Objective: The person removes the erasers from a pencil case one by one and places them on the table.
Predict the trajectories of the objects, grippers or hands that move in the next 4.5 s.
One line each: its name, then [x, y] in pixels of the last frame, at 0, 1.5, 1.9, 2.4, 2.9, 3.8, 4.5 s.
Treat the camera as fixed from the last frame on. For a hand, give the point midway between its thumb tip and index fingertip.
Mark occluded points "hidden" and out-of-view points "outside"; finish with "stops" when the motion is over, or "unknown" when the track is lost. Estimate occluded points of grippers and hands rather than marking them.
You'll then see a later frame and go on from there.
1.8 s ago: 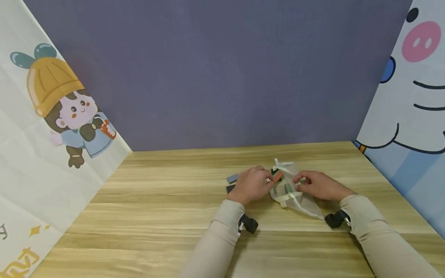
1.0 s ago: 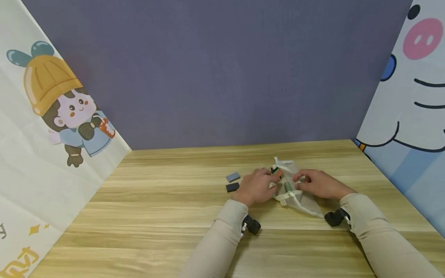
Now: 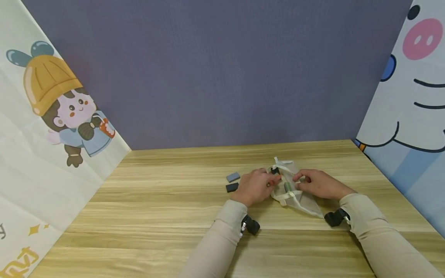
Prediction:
orange eraser: [277, 178] [276, 183] [276, 183] [277, 185] [276, 188] stops
left hand: [279, 187] [274, 186] [274, 185] [275, 186] [280, 186] [280, 191] [270, 189]

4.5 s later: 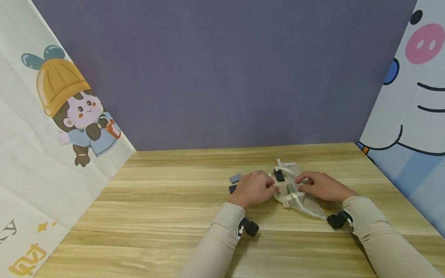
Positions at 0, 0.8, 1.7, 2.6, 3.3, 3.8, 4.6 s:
orange eraser: [276, 189] [273, 190] [270, 190] [253, 183] [247, 188] [246, 190] [244, 193]
left hand: [273, 190] [270, 192] [266, 191] [253, 183] [247, 187] [248, 189] [247, 191]

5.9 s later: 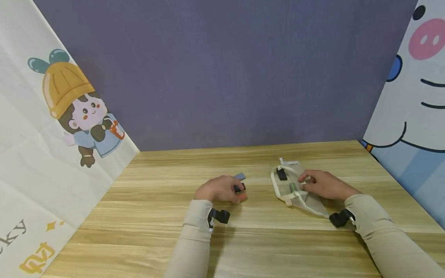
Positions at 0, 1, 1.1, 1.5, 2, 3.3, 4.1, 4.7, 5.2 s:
left hand: [246, 197] [256, 187] [256, 186] [262, 188] [264, 190] [281, 190] [287, 188] [293, 191] [295, 190]

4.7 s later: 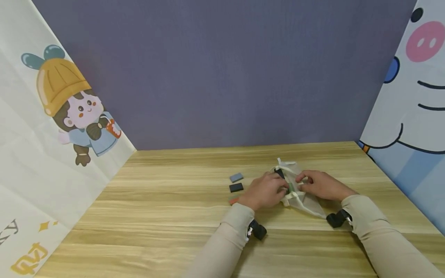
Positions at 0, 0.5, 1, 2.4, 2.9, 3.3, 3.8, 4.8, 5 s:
gray-green eraser: [290, 188] [288, 189] [286, 190] [284, 192] [283, 192] [283, 193] [281, 191] stops
left hand: [291, 191] [293, 190] [288, 188] [285, 191] [283, 193] [283, 194] [281, 192] [285, 192] [286, 194]

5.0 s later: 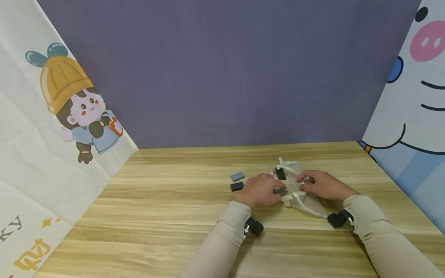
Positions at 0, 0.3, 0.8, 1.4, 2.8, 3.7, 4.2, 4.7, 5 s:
gray-green eraser: [280, 191] [279, 191] [278, 190] [271, 185] [259, 176] [251, 175] stops
left hand: [287, 193] [286, 193] [284, 193] [278, 188] [266, 177] [257, 177] [256, 180] stops

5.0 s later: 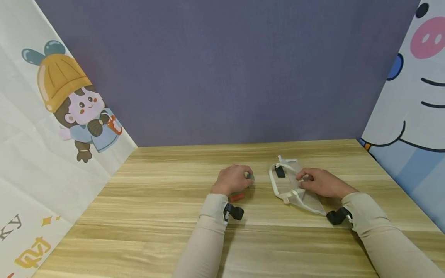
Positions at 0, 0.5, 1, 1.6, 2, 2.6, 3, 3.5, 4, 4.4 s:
left hand: [256, 179] [255, 177] [258, 175] [266, 176] [271, 176] [275, 175] [277, 175] [280, 174] stops

